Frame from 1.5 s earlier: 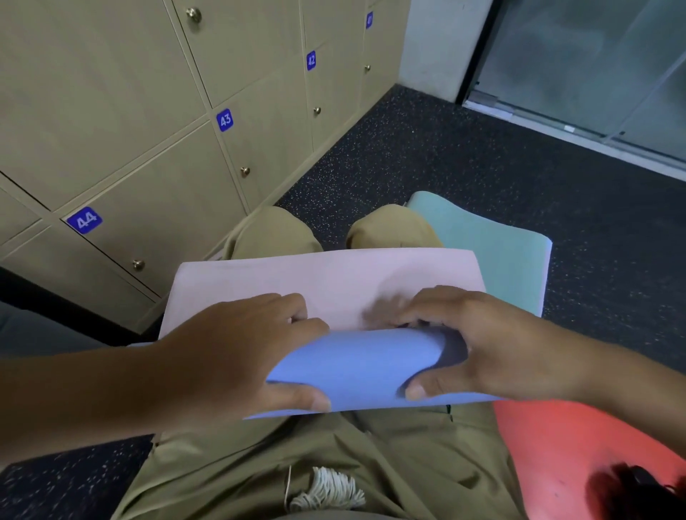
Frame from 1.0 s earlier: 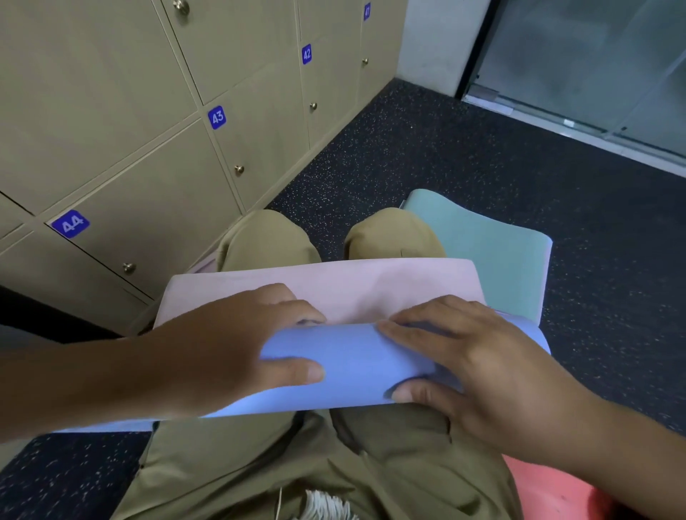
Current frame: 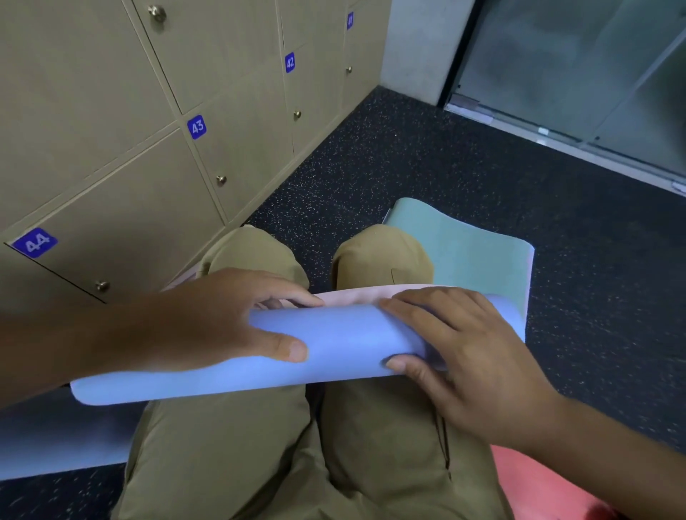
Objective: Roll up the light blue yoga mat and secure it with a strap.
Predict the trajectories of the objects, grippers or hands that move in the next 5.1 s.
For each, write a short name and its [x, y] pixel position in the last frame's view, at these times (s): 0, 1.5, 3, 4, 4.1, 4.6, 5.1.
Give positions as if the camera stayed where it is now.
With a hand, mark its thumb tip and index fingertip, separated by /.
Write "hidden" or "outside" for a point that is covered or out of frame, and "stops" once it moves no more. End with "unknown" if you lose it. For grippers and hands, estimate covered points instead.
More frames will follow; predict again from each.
light blue yoga mat: [316, 345] [307, 267] [421, 182] [410, 273] [411, 275] [408, 275] [401, 268]
black elastic strap: hidden hidden hidden hidden hidden outside [599, 418]
left hand: [302, 358]/[333, 308] [328, 320]/[311, 235] [519, 188]/[503, 95] [552, 338]/[527, 260] [554, 337]/[527, 256] [549, 333]/[516, 265] [544, 323]/[510, 267]
right hand: [392, 352]/[386, 304] [364, 278]/[373, 237] [556, 104]/outside [634, 506]/[621, 468] outside/[647, 506] outside [624, 384]/[584, 396]

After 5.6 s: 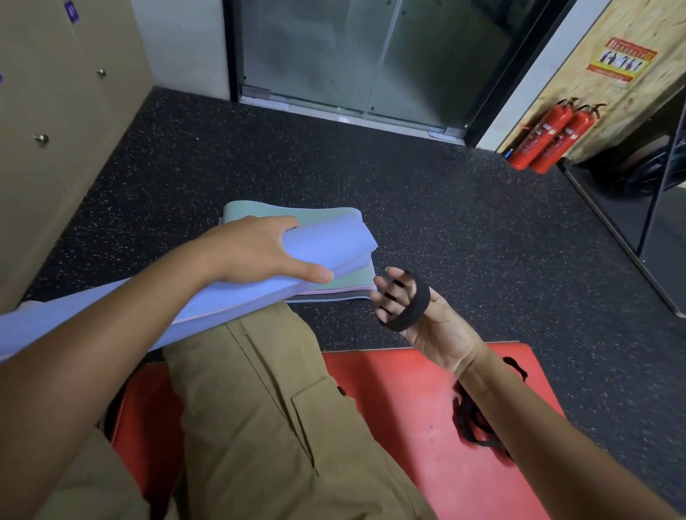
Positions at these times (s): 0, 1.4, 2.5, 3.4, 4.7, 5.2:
light blue yoga mat: [198, 295] [176, 296] [183, 301] [186, 300] [89, 233] outside
black elastic strap: [407, 302] [354, 255] [362, 260] [330, 272] [195, 112] outside
left hand: [333, 275]/[297, 254] [330, 292]/[300, 266] [340, 294]/[304, 260] [318, 290]/[323, 234] [205, 70]/[183, 86] outside
right hand: [397, 293]/[382, 274] [336, 272]/[336, 249] [344, 262]/[330, 228] [322, 307]/[352, 229] [236, 111]/[213, 113] outside

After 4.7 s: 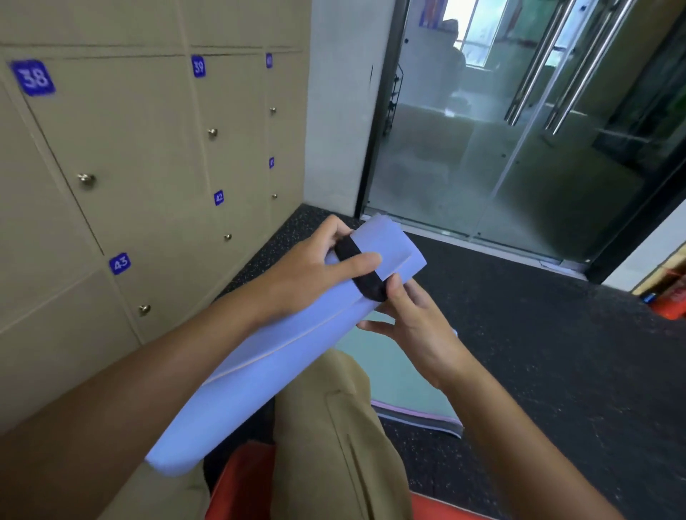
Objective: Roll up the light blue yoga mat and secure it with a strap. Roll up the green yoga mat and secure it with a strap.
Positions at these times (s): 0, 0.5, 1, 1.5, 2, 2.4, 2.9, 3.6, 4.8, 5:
light blue yoga mat: [289, 348] [214, 250] [82, 245] [95, 328] [108, 356] [117, 379] [149, 368] [182, 348] stops
black elastic strap: [361, 270] [274, 161] [153, 184] [133, 297] [141, 332] [151, 346] [181, 353] stops
green yoga mat: [402, 375] [402, 375] [402, 375] [402, 375] [402, 375] [402, 375] [402, 375] [345, 328] [408, 315] [441, 292]
left hand: [380, 255]/[356, 250] [301, 166]/[286, 145] [196, 201]/[172, 158] [159, 307]/[141, 276] [157, 337]/[130, 316] [147, 348]/[136, 335] [185, 345]/[174, 336] [229, 359]/[223, 353] [332, 290]/[326, 287] [387, 276]/[380, 271]
right hand: [389, 273]/[367, 264] [318, 157]/[294, 176] [256, 234]/[258, 233] [237, 311]/[240, 303] [222, 329]/[224, 322] [231, 336]/[233, 329] [257, 338]/[259, 332] [316, 371]/[300, 368] [408, 299]/[405, 290] [459, 276]/[457, 265]

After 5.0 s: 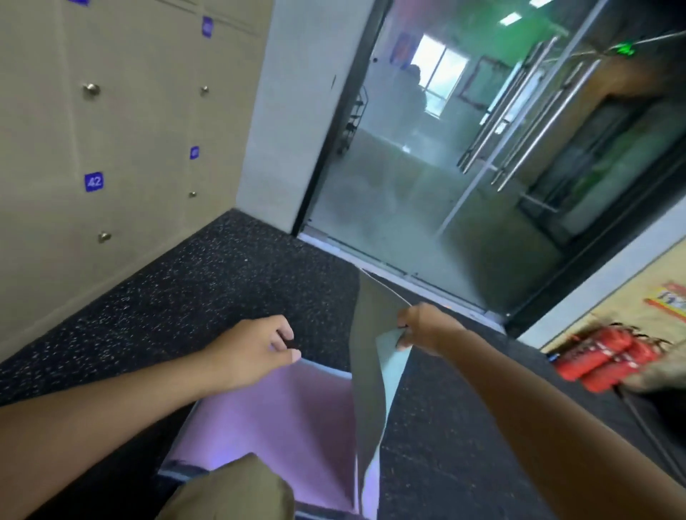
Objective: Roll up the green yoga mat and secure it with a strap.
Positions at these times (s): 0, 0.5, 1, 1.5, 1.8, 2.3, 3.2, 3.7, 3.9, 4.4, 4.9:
green yoga mat: [375, 370] [461, 352] [382, 320] [178, 324] [52, 392] outside outside outside outside outside outside
left hand: [300, 354]/[292, 343] [521, 324]/[487, 270] [459, 144]/[446, 148] outside outside unknown
right hand: [400, 352]/[400, 335] [551, 271]/[574, 267] [507, 196]/[503, 180] [257, 341]/[302, 370] [57, 395]/[118, 435] outside unknown

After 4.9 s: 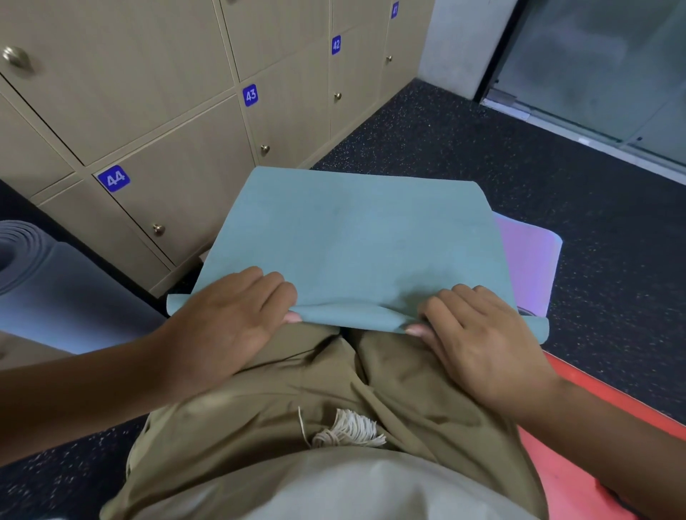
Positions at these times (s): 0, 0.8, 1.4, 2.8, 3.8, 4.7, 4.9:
green yoga mat: [359, 252] [357, 242] [359, 242] [358, 223] [357, 206] [360, 198] [357, 196]
left hand: [298, 301]/[271, 309] [301, 292]/[262, 284] [294, 317]/[266, 292] [298, 275]/[279, 269] [306, 249]/[283, 248] [312, 229]/[295, 225] [312, 234]/[296, 225]
right hand: [415, 311]/[439, 321] [405, 293]/[430, 301] [407, 316]/[431, 298] [406, 268]/[424, 274] [411, 245]/[420, 247] [413, 222]/[420, 234] [410, 219]/[418, 222]

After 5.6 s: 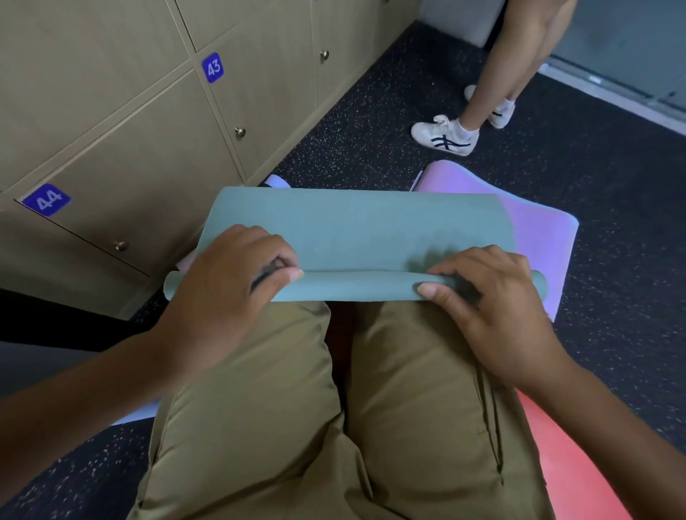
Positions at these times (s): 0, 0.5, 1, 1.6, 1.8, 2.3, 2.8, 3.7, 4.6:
green yoga mat: [359, 247] [358, 243] [357, 236] [358, 231] [360, 228] [358, 221] [360, 216] [362, 199] [370, 160]
left hand: [298, 267]/[293, 273] [302, 271]/[297, 265] [305, 250]/[297, 247] [318, 246]/[301, 246] [316, 234]/[304, 240] [324, 247]/[311, 219] [319, 214]/[316, 207] [332, 190]/[320, 197] [352, 190]/[292, 155]
right hand: [423, 282]/[427, 280] [418, 256]/[430, 258] [422, 256]/[423, 246] [414, 243]/[419, 235] [410, 244]/[413, 226] [405, 216]/[408, 210] [403, 235]/[417, 204] [401, 203]/[413, 187] [415, 181]/[446, 152]

